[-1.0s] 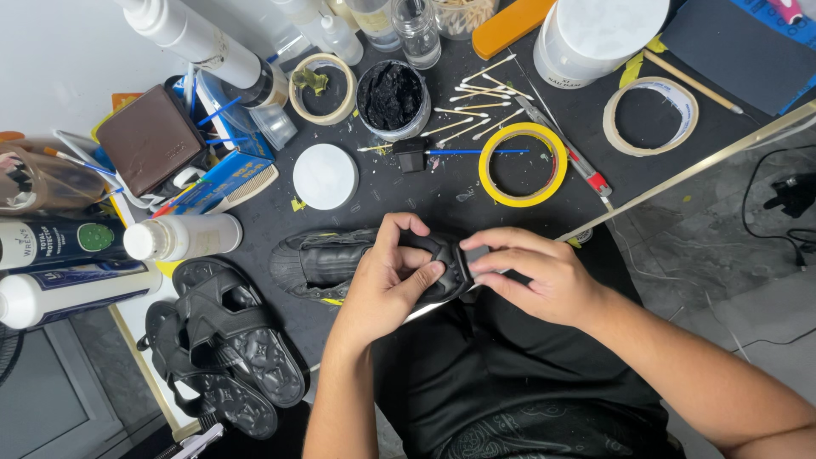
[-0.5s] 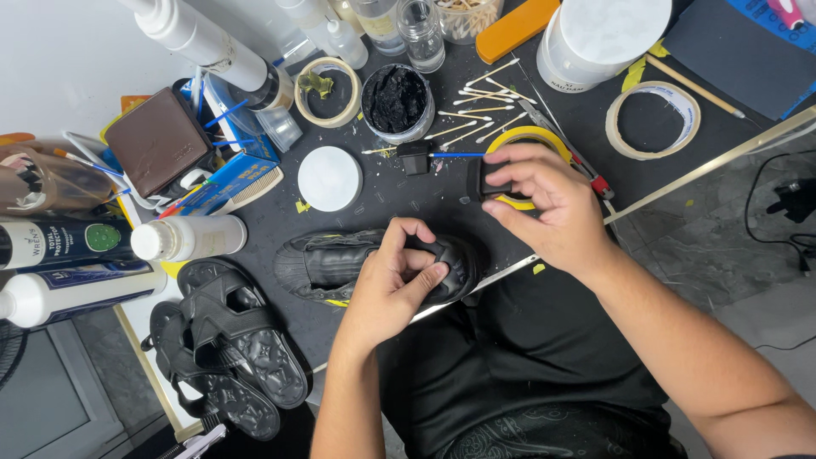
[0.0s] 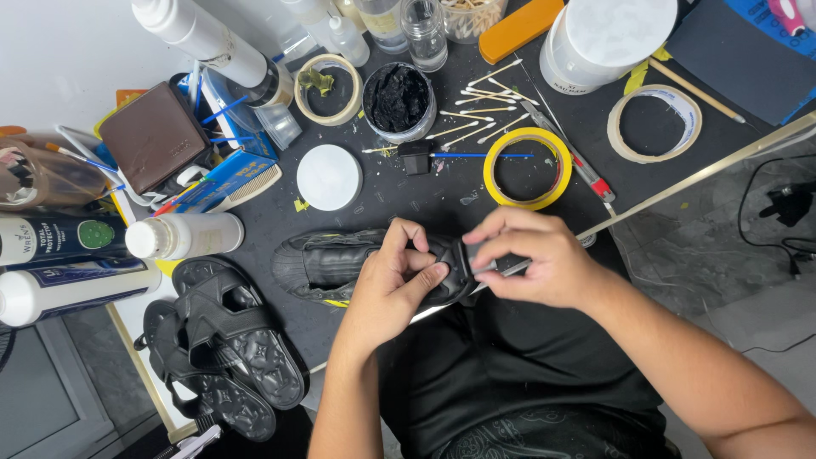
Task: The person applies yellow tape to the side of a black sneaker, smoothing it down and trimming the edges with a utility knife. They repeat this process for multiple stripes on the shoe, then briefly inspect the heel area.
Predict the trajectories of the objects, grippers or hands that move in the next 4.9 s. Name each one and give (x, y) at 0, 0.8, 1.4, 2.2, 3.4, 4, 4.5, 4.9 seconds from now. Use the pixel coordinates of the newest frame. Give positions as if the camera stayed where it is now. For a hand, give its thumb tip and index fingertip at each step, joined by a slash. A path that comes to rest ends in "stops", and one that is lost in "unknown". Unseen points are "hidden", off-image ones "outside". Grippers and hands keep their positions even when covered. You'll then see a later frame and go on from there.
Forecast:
black sneaker with yellow tape: (374, 266) (368, 265) (316, 305) (353, 272) (358, 261) stops
black sponge polish applicator: (476, 261) (478, 235) (476, 217) (394, 102) (466, 231) (464, 218) (465, 232) (465, 220)
left hand: (443, 267)/(420, 251) (426, 263)/(416, 242) (301, 284)/(297, 266) (446, 283)/(439, 266) (432, 226)/(419, 222) stops
right hand: (485, 278)/(480, 261) (480, 252)/(486, 212) (489, 229)/(484, 211) (398, 116)/(383, 83) (468, 248)/(474, 225) (467, 232)/(468, 215) (469, 249)/(469, 234) (468, 238)/(477, 208)

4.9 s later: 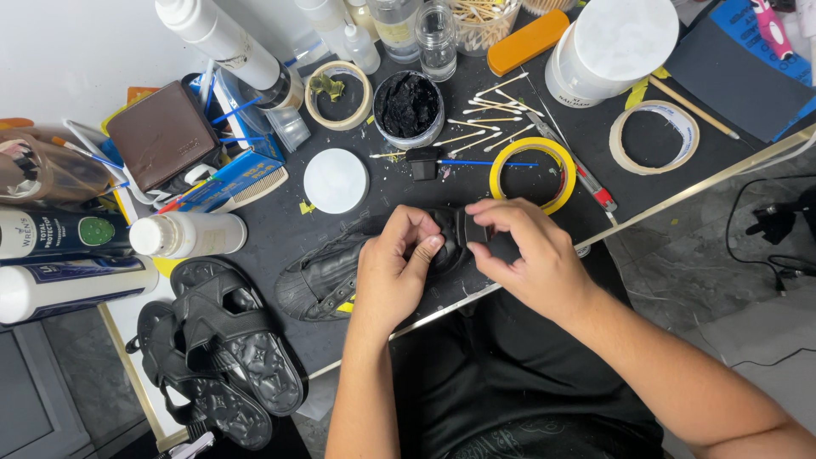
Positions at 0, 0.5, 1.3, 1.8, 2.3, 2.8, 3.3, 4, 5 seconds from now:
black sneaker with yellow tape: (367, 266) (372, 267) (372, 268) (370, 271) (368, 273) (375, 271) (336, 298) (343, 286) (317, 273)
black sponge polish applicator: (472, 231) (475, 245) (472, 242) (462, 254) (462, 269) (493, 179) (504, 206) (404, 280) (427, 192)
left hand: (441, 235)/(428, 230) (440, 237)/(428, 232) (432, 231)/(427, 232) (432, 232)/(430, 229) (433, 234)/(431, 231) (473, 280)/(436, 244) (379, 361)/(315, 275) (395, 346)/(369, 287) (408, 332)/(381, 277)
right hand: (474, 248)/(485, 219) (477, 267)/(499, 240) (474, 255)/(480, 234) (467, 264)/(468, 252) (477, 275)/(466, 269) (496, 191)/(496, 174) (507, 223)/(525, 193) (411, 297)/(403, 251) (429, 212)/(426, 174)

